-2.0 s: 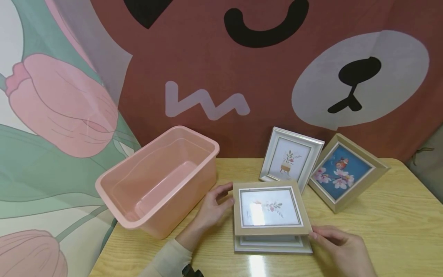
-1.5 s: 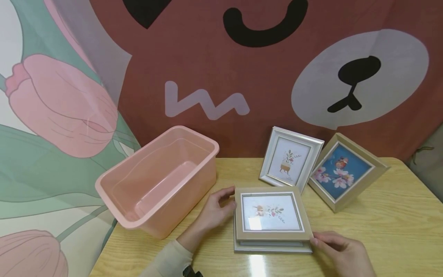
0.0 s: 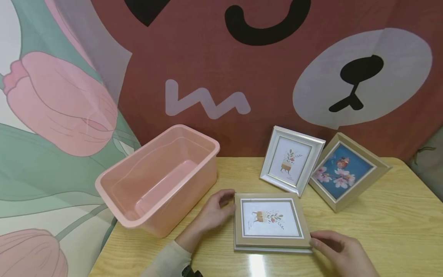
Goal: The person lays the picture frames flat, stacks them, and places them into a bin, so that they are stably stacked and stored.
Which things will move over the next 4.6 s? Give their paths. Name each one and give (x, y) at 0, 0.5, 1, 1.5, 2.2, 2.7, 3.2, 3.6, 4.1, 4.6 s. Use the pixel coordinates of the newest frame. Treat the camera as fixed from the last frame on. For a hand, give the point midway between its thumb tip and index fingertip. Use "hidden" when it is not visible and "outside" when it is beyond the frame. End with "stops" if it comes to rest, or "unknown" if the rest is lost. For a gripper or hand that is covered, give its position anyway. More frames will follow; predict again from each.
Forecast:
left hand: (237, 198) (234, 193) (235, 191) (236, 187) (241, 181) (242, 177) (244, 175) (249, 173) (253, 170) (256, 170)
right hand: (312, 237) (313, 220) (313, 211) (318, 198) (323, 182) (325, 171) (327, 162) (326, 155) (326, 148) (324, 144)

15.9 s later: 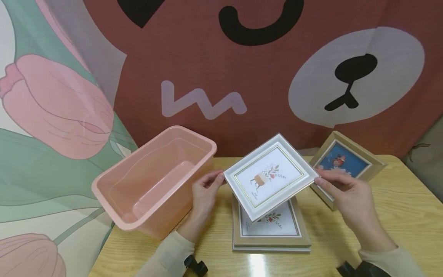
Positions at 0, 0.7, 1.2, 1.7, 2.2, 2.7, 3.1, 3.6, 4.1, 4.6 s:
white picture frame with flower vase print: (269, 176) (268, 180) (267, 185) (267, 189) (268, 193) (268, 199) (268, 203) (269, 209) (268, 212) (268, 213)
left hand: (225, 174) (224, 173) (226, 173) (229, 173) (231, 175) (232, 179) (233, 182) (235, 186) (234, 190) (234, 191)
right hand: (317, 176) (316, 189) (315, 197) (314, 208) (313, 216) (311, 226) (312, 230) (312, 236) (311, 240) (311, 241)

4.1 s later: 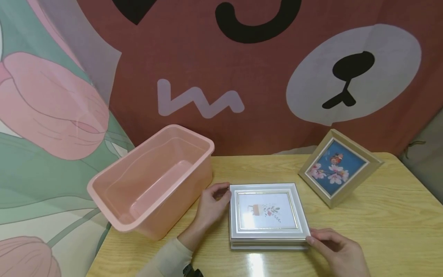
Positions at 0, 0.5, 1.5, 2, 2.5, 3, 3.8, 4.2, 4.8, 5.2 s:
left hand: (232, 189) (233, 190) (229, 186) (232, 180) (236, 177) (241, 174) (250, 171) (254, 170) (259, 168) (262, 167)
right hand: (310, 239) (309, 240) (320, 219) (329, 211) (336, 203) (343, 195) (355, 184) (363, 180) (371, 178) (377, 176)

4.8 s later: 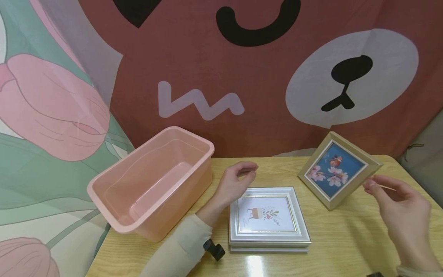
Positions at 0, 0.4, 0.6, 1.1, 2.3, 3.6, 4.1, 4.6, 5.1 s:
wooden picture frame with blue bird print: (335, 169) (335, 169) (335, 169) (335, 169) (342, 167) (332, 162) (322, 162) (313, 163) (305, 165)
left hand: (258, 169) (261, 168) (263, 168) (266, 168) (269, 167) (281, 172) (284, 174) (279, 174) (275, 177)
right hand: (370, 180) (376, 178) (376, 176) (371, 172) (383, 163) (380, 145) (368, 141) (356, 140) (346, 141)

